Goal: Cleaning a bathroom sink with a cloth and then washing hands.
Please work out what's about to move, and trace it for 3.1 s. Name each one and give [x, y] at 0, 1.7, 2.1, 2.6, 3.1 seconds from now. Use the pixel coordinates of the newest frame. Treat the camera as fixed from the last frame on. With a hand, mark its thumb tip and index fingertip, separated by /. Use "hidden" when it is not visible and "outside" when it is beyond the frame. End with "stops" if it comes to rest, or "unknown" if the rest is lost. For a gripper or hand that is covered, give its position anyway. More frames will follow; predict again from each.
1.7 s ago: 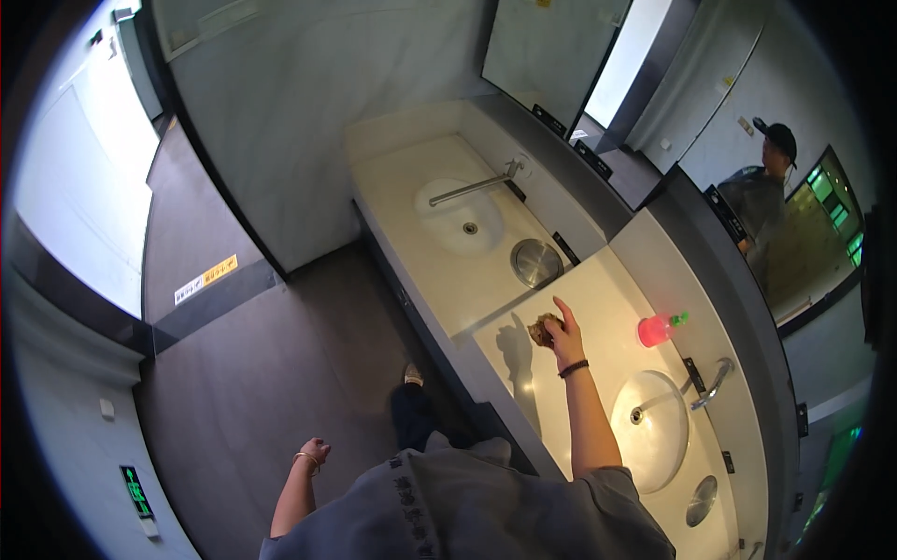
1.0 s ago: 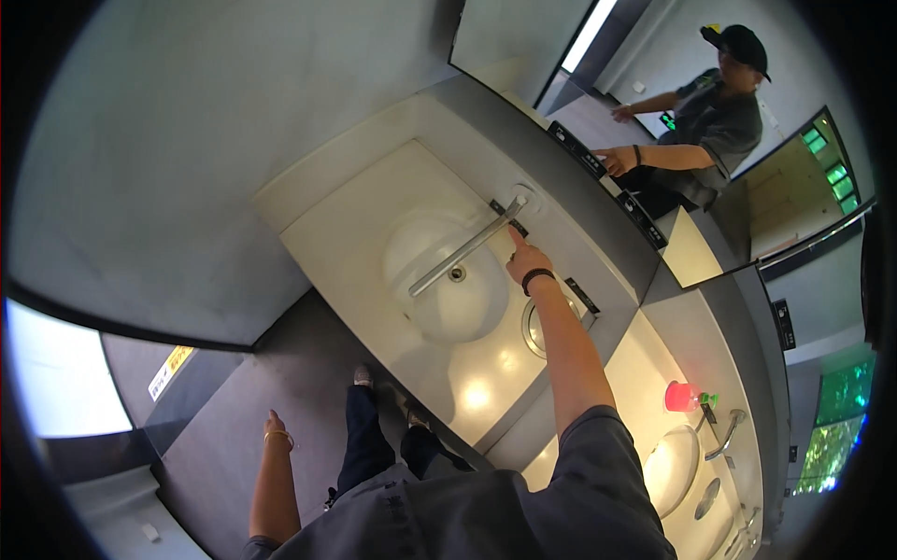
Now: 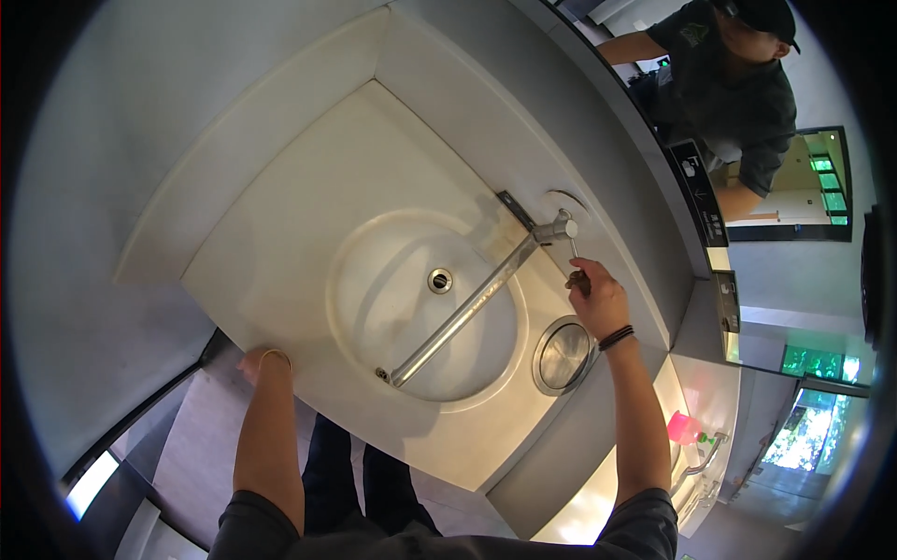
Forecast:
small brown cleaning cloth: [577, 283] [474, 221] [445, 250] [396, 298] [456, 288]
chrome faucet lever handle: [573, 246] [598, 250] stops
left hand: [250, 354]/[251, 366] [265, 362]/[263, 369] stops
right hand: [577, 287]/[572, 267] [482, 233]/[493, 222] [440, 262]/[449, 244] [398, 305]/[397, 290] [460, 295]/[463, 283]

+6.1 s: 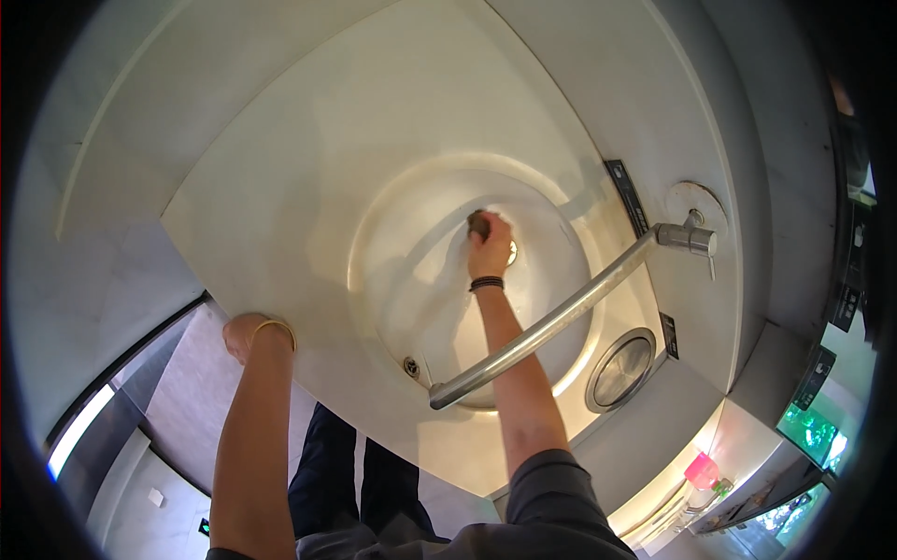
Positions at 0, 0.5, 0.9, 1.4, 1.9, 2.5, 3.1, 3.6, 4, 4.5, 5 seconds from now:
small brown cleaning cloth: [479, 224] [417, 232] [460, 223] [505, 286] [449, 312] [386, 328] [423, 353] [410, 320] [424, 344] [443, 341] [469, 350]
right hand: [464, 242]/[469, 224] [418, 251]/[423, 234] [453, 241]/[460, 223] [495, 295]/[499, 281] [443, 319]/[447, 305] [399, 333]/[392, 320] [424, 351]/[416, 340] [414, 327]/[413, 308] [433, 349]/[430, 331] [461, 338]/[459, 329] [456, 361]/[461, 341]

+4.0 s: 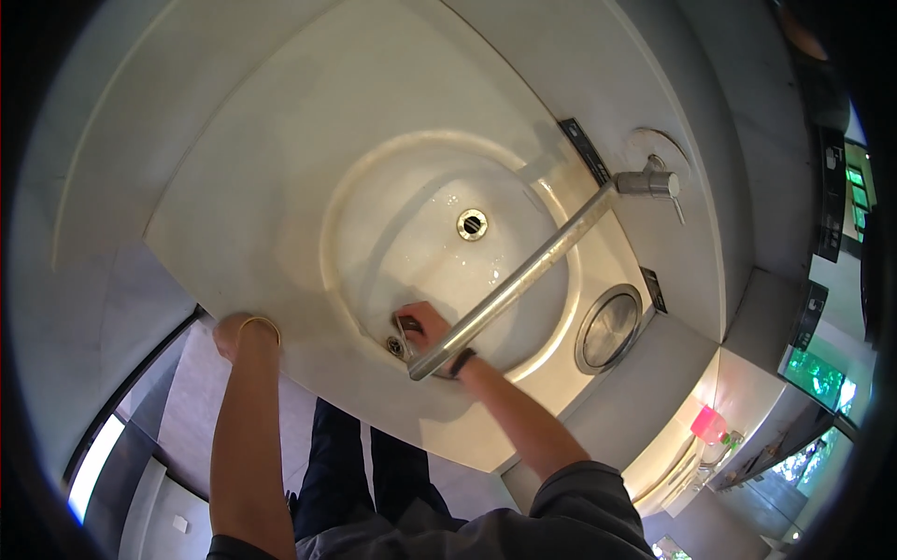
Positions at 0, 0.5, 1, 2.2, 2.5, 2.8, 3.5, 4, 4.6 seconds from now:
small brown cleaning cloth: [408, 323] [428, 319] [453, 324] [637, 250] [592, 267] [492, 338] [510, 330] [515, 335] [527, 332]
chrome faucet lever handle: [678, 210] [678, 210] [678, 210] [664, 210] [663, 201] stops
left hand: [239, 326]/[244, 328] [230, 329]/[235, 333] [230, 329]/[237, 334] [228, 324]/[233, 332] [233, 322]/[240, 330] [226, 324]/[234, 333] [232, 321]/[228, 336] [246, 318]/[244, 324] [219, 324]/[222, 328]
right hand: [417, 327]/[412, 310] [445, 314]/[442, 305] [442, 336]/[444, 316] [643, 245]/[659, 225] [601, 246]/[596, 243] [509, 316]/[496, 317] [506, 315]/[503, 331] [514, 321]/[508, 337] [515, 324]/[517, 319]

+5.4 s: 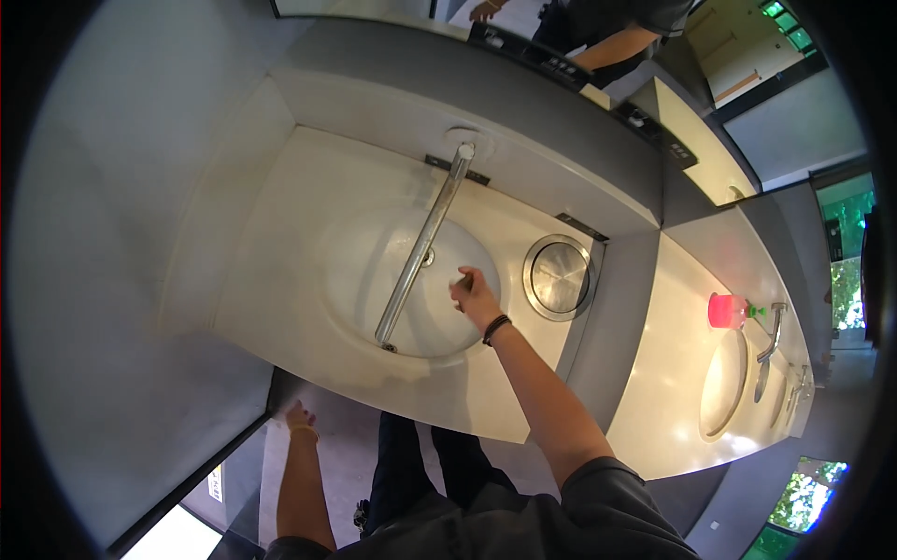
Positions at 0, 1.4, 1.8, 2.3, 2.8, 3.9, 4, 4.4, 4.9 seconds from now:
small brown cleaning cloth: [464, 286] [746, 443] [754, 442] hidden hidden hidden hidden hidden hidden
left hand: [289, 398]/[292, 400] [475, 432]/[455, 420] [661, 421]/[662, 409] [692, 416]/[685, 403] [694, 424]/[686, 413] [723, 349]/[727, 347] [716, 345]/[724, 342] [721, 343]/[728, 356] [732, 345]/[729, 346]
right hand: [454, 285]/[464, 273] [749, 445]/[750, 434] [754, 442]/[758, 436] [766, 408]/[764, 404] [745, 384]/[746, 378] [739, 343]/[734, 343] [738, 339]/[734, 341] [739, 342]/[735, 358] [731, 336]/[720, 331]

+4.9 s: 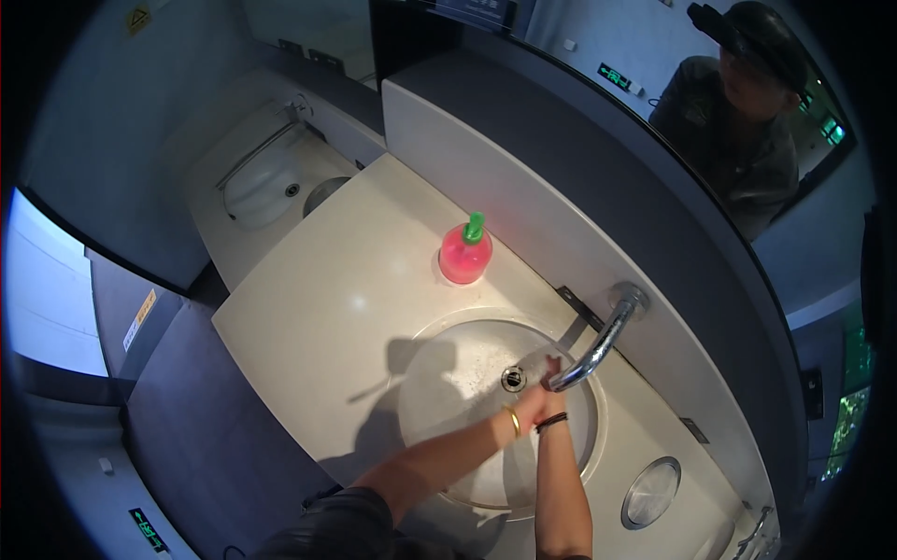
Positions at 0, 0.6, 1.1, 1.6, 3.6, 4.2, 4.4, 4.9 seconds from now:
left hand: [552, 375]/[559, 384] [526, 343]/[539, 347] [468, 412]/[464, 413] [468, 407]/[473, 409] [522, 425]/[571, 427] [616, 461]/[609, 466] [619, 499]/[621, 503] [612, 477]/[608, 470]
right hand: [558, 365]/[549, 359] [538, 360]/[525, 350] [494, 376]/[493, 376] [477, 209]/[464, 232] [495, 474]/[541, 435] [582, 470]/[585, 456] [599, 450]/[612, 430] [573, 485]/[579, 455]

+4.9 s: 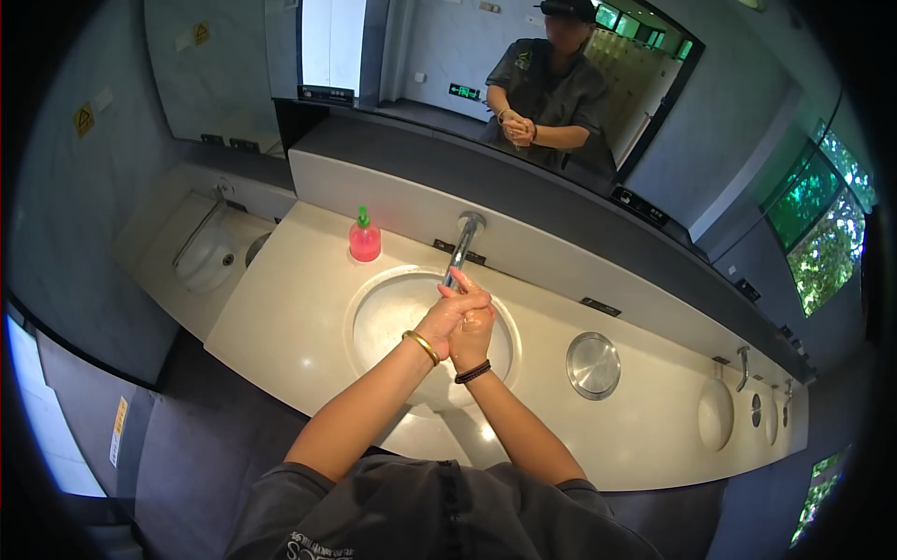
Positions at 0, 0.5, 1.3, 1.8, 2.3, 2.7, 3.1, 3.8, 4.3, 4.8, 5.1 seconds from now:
left hand: [485, 293]/[485, 295] [456, 289]/[479, 304] [495, 305]/[501, 299] [456, 307]/[480, 320] [451, 323]/[454, 333] [435, 302]/[449, 301] [440, 296]/[450, 292] [433, 298]/[449, 302] [448, 291]/[454, 296] [451, 308]/[457, 311] [433, 298]/[442, 304]
right hand: [455, 295]/[450, 279] [457, 294]/[465, 253] [518, 270]/[483, 261] [458, 316]/[455, 313] [438, 344]/[438, 329] [455, 298]/[445, 302] [453, 284]/[446, 294] [427, 292]/[430, 306] [439, 304]/[444, 299] [444, 301]/[445, 296] [424, 304]/[432, 299]

